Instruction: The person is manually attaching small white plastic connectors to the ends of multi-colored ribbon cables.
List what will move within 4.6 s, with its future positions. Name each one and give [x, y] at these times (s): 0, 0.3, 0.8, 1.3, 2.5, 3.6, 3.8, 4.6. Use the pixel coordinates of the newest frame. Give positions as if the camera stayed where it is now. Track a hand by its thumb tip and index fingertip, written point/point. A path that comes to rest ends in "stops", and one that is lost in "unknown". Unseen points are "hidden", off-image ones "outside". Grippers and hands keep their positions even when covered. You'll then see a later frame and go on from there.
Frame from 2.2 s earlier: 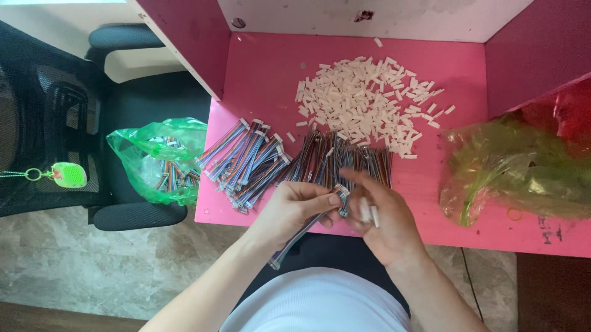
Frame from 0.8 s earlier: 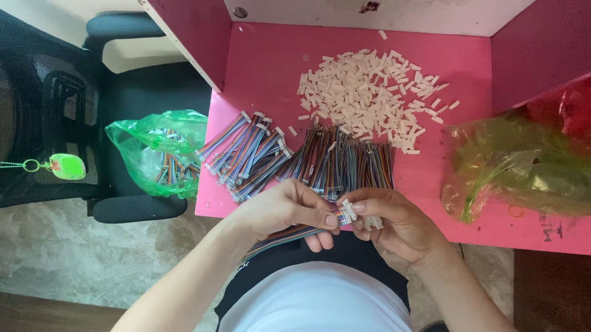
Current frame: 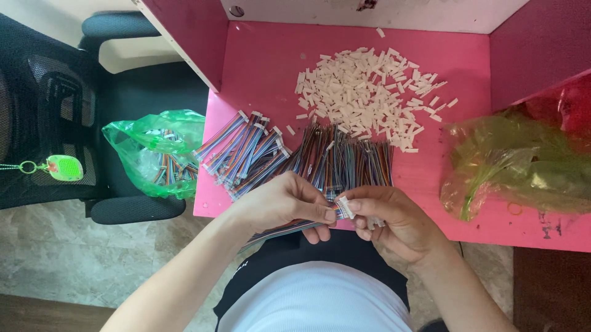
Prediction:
multi-colored ribbon cable: [291, 228] [288, 225] [287, 222] [293, 214] [298, 207] [249, 168] hidden hidden
multi-colored ribbon cable: hidden hidden hidden hidden hidden [391, 184] [388, 179] [352, 169]
small white plastic connector: [346, 207] [344, 206] [343, 204] [338, 198] [338, 197] hidden hidden hidden
left hand: [332, 215]/[331, 225] [331, 215]/[329, 222] [330, 212]/[328, 220] [333, 208]/[329, 216] [329, 208]/[317, 208] [263, 150]/[261, 148] [269, 145]/[258, 129] [350, 185]/[358, 189]
right hand: [356, 204]/[346, 200] [355, 206]/[344, 202] [354, 204]/[345, 200] [344, 201]/[339, 196] [346, 197]/[341, 196] [397, 185]/[394, 190] [387, 209]/[399, 206] [374, 196]/[358, 209]

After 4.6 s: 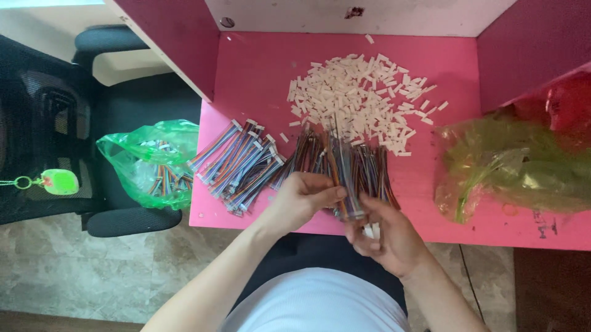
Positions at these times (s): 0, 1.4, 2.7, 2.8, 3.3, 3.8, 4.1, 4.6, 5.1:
multi-colored ribbon cable: [344, 175] [315, 220] [296, 223] [294, 229] [292, 238] [284, 237] [281, 234] stops
small white plastic connector: hidden hidden [348, 201] [342, 194] [342, 215] [339, 215] [338, 212] [339, 213] [336, 209]
left hand: [342, 192]/[349, 195] [333, 189]/[337, 196] [320, 193]/[327, 200] [323, 202]/[330, 208] [328, 221]/[332, 228] [323, 222]/[326, 232] [323, 220]/[324, 230] stops
right hand: [365, 201]/[351, 215] [362, 182]/[345, 196] [356, 199]/[337, 177] [351, 200]/[342, 172] [346, 216]/[332, 209] [350, 212]/[339, 207] [350, 211]/[339, 207] [349, 209]/[337, 206] [346, 208]/[337, 204]

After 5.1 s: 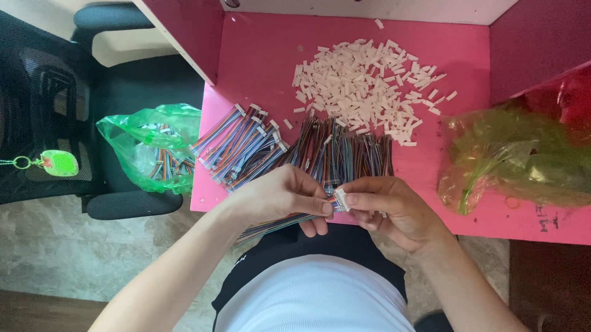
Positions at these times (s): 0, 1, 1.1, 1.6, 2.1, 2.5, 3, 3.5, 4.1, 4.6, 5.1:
multi-colored ribbon cable: [284, 221] [281, 229] [282, 229] [287, 219] [289, 218] [293, 212] [293, 198] [259, 173] hidden hidden hidden
multi-colored ribbon cable: hidden hidden hidden hidden hidden hidden hidden hidden hidden [365, 168] [360, 155]
small white plastic connector: [342, 199] [338, 196] [337, 195] [338, 197] [340, 197] [339, 196] [336, 191] [289, 148] hidden hidden hidden
left hand: [330, 208]/[328, 218] [330, 205]/[327, 214] [332, 206]/[331, 214] [326, 202]/[322, 214] [324, 191]/[324, 197] [324, 199]/[322, 208] [327, 198]/[319, 208] [285, 156]/[283, 156] [363, 206]/[348, 195] [371, 202]/[357, 202] [369, 192]/[379, 194]
right hand: [353, 199]/[343, 195] [342, 201]/[339, 198] [342, 199]/[337, 194] [342, 203]/[336, 196] [348, 197]/[339, 193] [341, 200]/[338, 195] [346, 192]/[342, 188] [361, 175]/[353, 171] [396, 190]/[387, 190] [371, 199]/[369, 216] [369, 198]/[372, 214]

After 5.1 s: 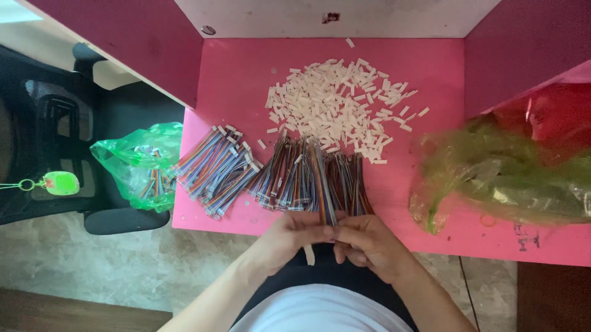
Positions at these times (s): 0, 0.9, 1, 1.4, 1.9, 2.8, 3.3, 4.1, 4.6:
multi-colored ribbon cable: [322, 187] [252, 237] [253, 237] [250, 236] [247, 239] [237, 250] [233, 247] [232, 242] [232, 238]
small white plastic connector: hidden hidden hidden hidden hidden [305, 237] [292, 236] [293, 233] [292, 228]
left hand: [325, 225]/[339, 226] [276, 210]/[283, 215] [277, 210]/[286, 214] [278, 211]/[285, 217] [273, 211]/[283, 218] [269, 232]/[277, 240] [266, 241]/[269, 251] [268, 236]/[271, 246] [270, 234]/[273, 242]
right hand: [333, 229]/[337, 244] [298, 193]/[292, 207] [297, 192]/[293, 204] [297, 190]/[287, 203] [295, 193]/[286, 202] [303, 219]/[290, 220] [303, 234]/[292, 226] [303, 231]/[293, 224] [300, 228]/[292, 220]

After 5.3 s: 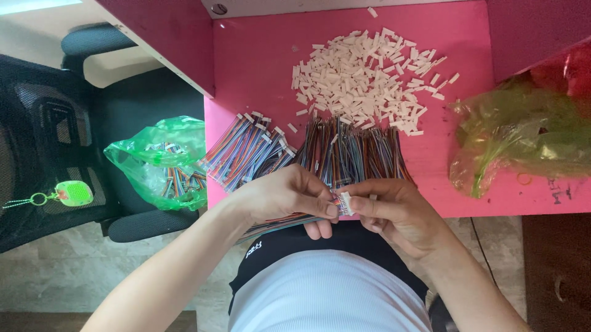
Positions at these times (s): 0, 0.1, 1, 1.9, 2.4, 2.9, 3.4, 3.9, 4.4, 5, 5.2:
multi-colored ribbon cable: [288, 220] [289, 220] [293, 218] [298, 204] [302, 202] [305, 208] [303, 203] [245, 155] hidden hidden hidden
multi-colored ribbon cable: hidden hidden hidden hidden hidden hidden hidden [394, 165] [394, 167] [350, 146] [348, 147]
small white plastic connector: [346, 203] [347, 203] [348, 195] [348, 197] [342, 192] [342, 200] [338, 198] [261, 138] hidden hidden hidden
left hand: [333, 212]/[333, 220] [333, 210]/[333, 218] [332, 204]/[330, 216] [333, 203]/[329, 213] [336, 202]/[325, 208] [320, 196]/[319, 199] [319, 195]/[318, 197] [267, 145]/[259, 129] [310, 165]/[307, 157] [347, 185]/[359, 182] [347, 185]/[360, 182]
right hand: [355, 204]/[344, 196] [356, 205]/[345, 197] [350, 197]/[347, 195] [351, 198]/[349, 195] [346, 195]/[342, 192] [346, 197]/[343, 198] [341, 197]/[335, 197] [393, 191]/[411, 190] [390, 189]/[396, 192] [350, 196]/[347, 210] [352, 196]/[349, 211]

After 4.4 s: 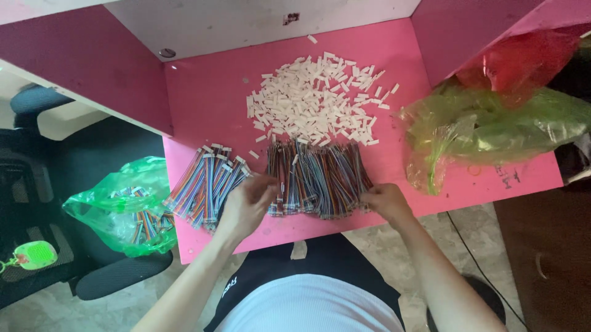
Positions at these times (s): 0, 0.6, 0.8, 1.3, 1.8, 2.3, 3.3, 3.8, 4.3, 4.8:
multi-colored ribbon cable: [362, 175] [310, 165] [306, 166] [289, 198] [285, 238] [289, 240] [271, 252] [271, 251] [265, 258] [258, 255]
small white plastic connector: hidden hidden hidden hidden hidden hidden [315, 217] [338, 219] [315, 231] [316, 228]
left hand: [276, 188]/[273, 180] [311, 203]/[323, 198] [309, 203]/[323, 198] [274, 160]/[288, 156] [308, 209]/[313, 211] [308, 203]/[315, 209] [300, 227]/[308, 233] [307, 237]/[313, 242] [300, 248]/[303, 252] [297, 242]/[299, 248]
right hand: [361, 198]/[368, 199] [316, 212]/[316, 227] [317, 213]/[317, 228] [307, 242]/[324, 260] [321, 181]/[315, 198] [318, 184]/[308, 192] [322, 217]/[309, 207] [324, 223]/[307, 208] [325, 229]/[311, 222] [327, 226]/[311, 218]

